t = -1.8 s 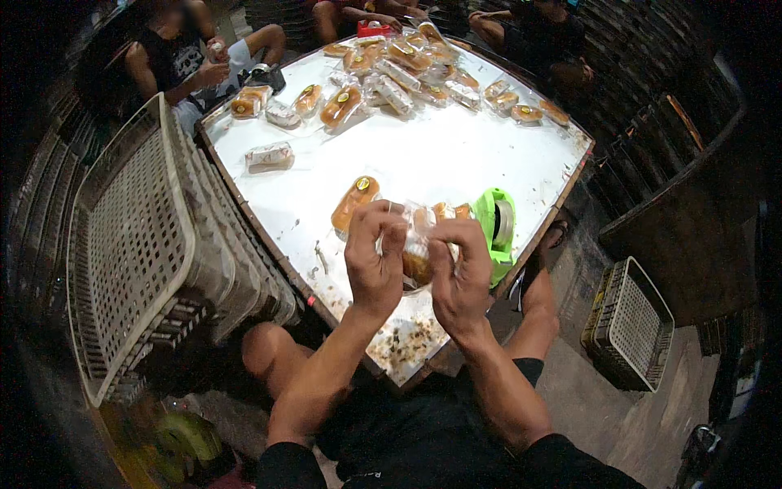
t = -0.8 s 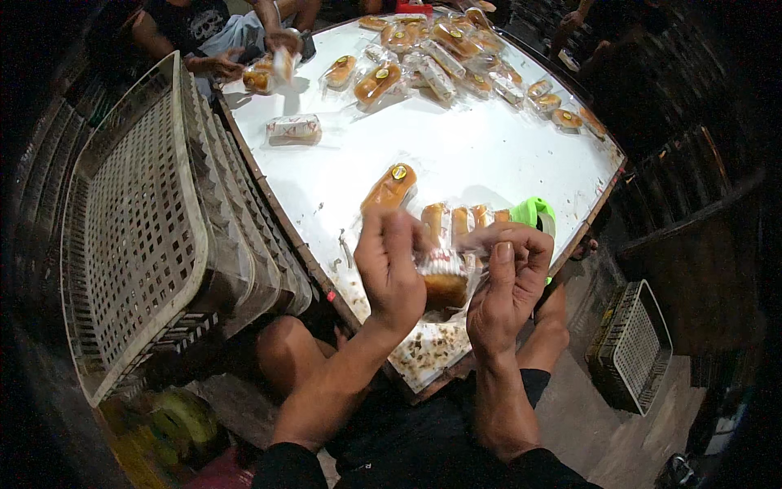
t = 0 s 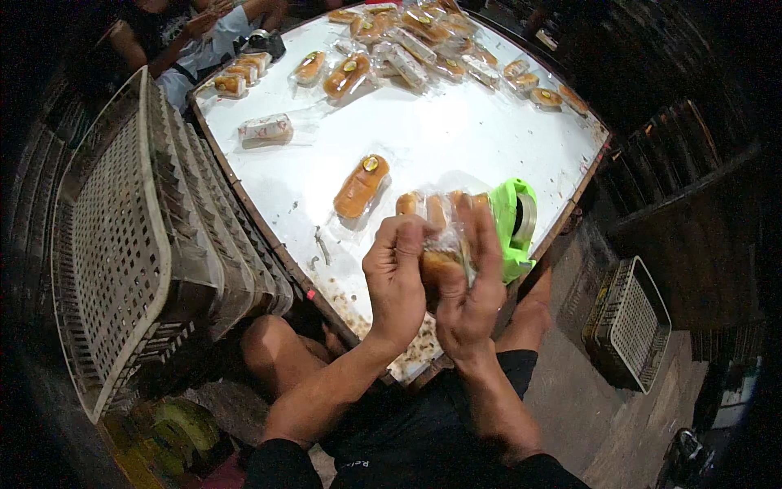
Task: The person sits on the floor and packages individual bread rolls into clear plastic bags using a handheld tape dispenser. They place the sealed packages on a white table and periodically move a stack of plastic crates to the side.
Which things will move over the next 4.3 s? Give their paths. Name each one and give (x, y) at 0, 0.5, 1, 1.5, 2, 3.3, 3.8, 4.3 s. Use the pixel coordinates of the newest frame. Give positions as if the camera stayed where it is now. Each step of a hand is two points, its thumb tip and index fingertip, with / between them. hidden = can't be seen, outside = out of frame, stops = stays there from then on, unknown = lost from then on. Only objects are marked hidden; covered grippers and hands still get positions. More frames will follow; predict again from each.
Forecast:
bread roll in clear bag: (442, 267) (439, 286) (427, 261) (425, 265) (420, 264) (505, 337) (484, 304) (390, 223)
left hand: (413, 223)/(433, 239) (444, 240)/(431, 244) (416, 224)/(407, 239) (403, 222)/(394, 219) (404, 224)/(392, 222) (493, 306)/(481, 298) (462, 266)/(435, 238) (416, 213)/(371, 194)
right hand: (446, 257)/(483, 196) (451, 254)/(456, 232) (443, 228)/(463, 208) (528, 231)/(517, 245) (499, 271)/(485, 275) (510, 278)/(512, 279) (501, 307)/(486, 287) (472, 233)/(467, 209)

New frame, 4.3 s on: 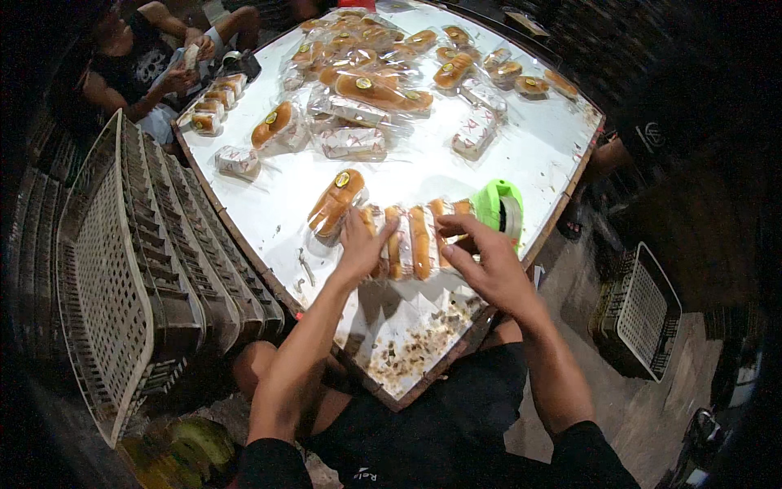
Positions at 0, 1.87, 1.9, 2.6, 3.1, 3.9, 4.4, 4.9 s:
bread roll in clear bag: (335, 203) (427, 339) (428, 333) (388, 302) (391, 289) (386, 302) (375, 298) (294, 255)
left hand: (397, 225)/(353, 209) (399, 281)/(384, 248) (397, 304)/(372, 250) (376, 223)/(381, 239) (384, 246)/(370, 247) (366, 253)/(358, 231) (368, 270)/(349, 252) (264, 236)/(267, 214)
right hand: (448, 247)/(443, 221) (498, 269)/(482, 266) (495, 263)/(480, 261) (399, 253)/(404, 231) (406, 258)/(422, 232) (490, 288)/(486, 302) (383, 285)/(391, 261) (335, 255)/(342, 254)

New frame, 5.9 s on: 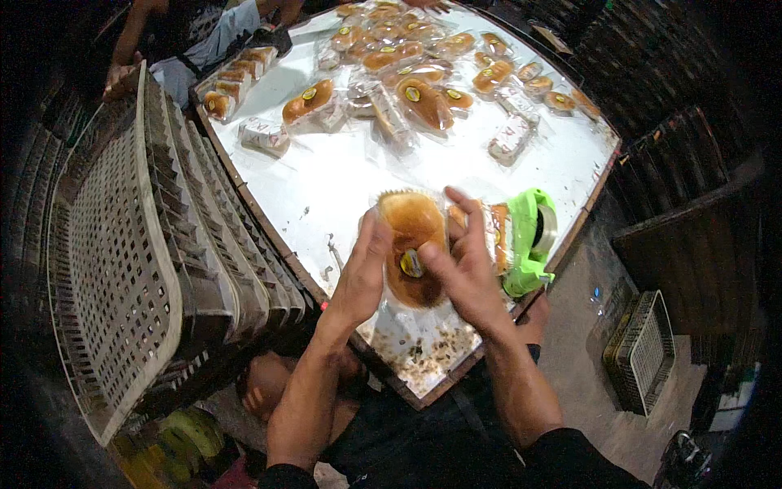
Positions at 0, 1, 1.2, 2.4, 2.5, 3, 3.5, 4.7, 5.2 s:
bread roll in clear bag: (413, 248) (469, 310) (440, 301) (451, 299) (458, 316) (473, 324) (447, 318) (440, 304) (434, 323)
left hand: (380, 216)/(393, 204) (415, 271)/(427, 271) (375, 256)/(398, 267) (387, 260)/(411, 274) (399, 260)/(416, 279) (457, 275)/(459, 281) (440, 243)/(435, 266) (443, 258)/(430, 249) (433, 281)/(409, 263)
right hand: (417, 244)/(430, 198) (503, 307)/(525, 291) (476, 306)/(496, 297) (508, 289)/(510, 279) (516, 294)/(512, 283) (525, 273)/(550, 242) (468, 294)/(479, 270) (498, 288)/(490, 299) (441, 295)/(425, 273)

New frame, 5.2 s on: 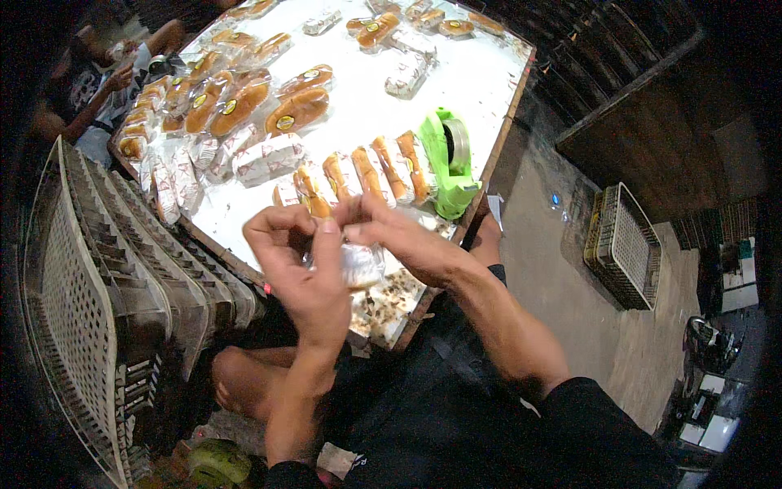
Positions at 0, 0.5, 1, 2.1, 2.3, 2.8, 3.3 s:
bread roll in clear bag: (357, 265) (251, 230) hidden (265, 235) stops
bread roll in clear bag: (269, 159) (256, 162) (248, 194) (391, 249) (362, 230) (346, 253) (344, 239)
left hand: (322, 218)/(291, 208) (250, 189)/(241, 191) (189, 214)/(227, 193) (319, 190)/(334, 199) (371, 220)/(318, 186) (299, 193)/(314, 197) (323, 207)/(311, 221)
right hand: (347, 233)/(334, 219) (274, 158)/(275, 136) (269, 173)/(233, 159) (430, 187)/(416, 191) (403, 161)/(389, 159) (329, 221)/(323, 178) (325, 205)/(338, 191)

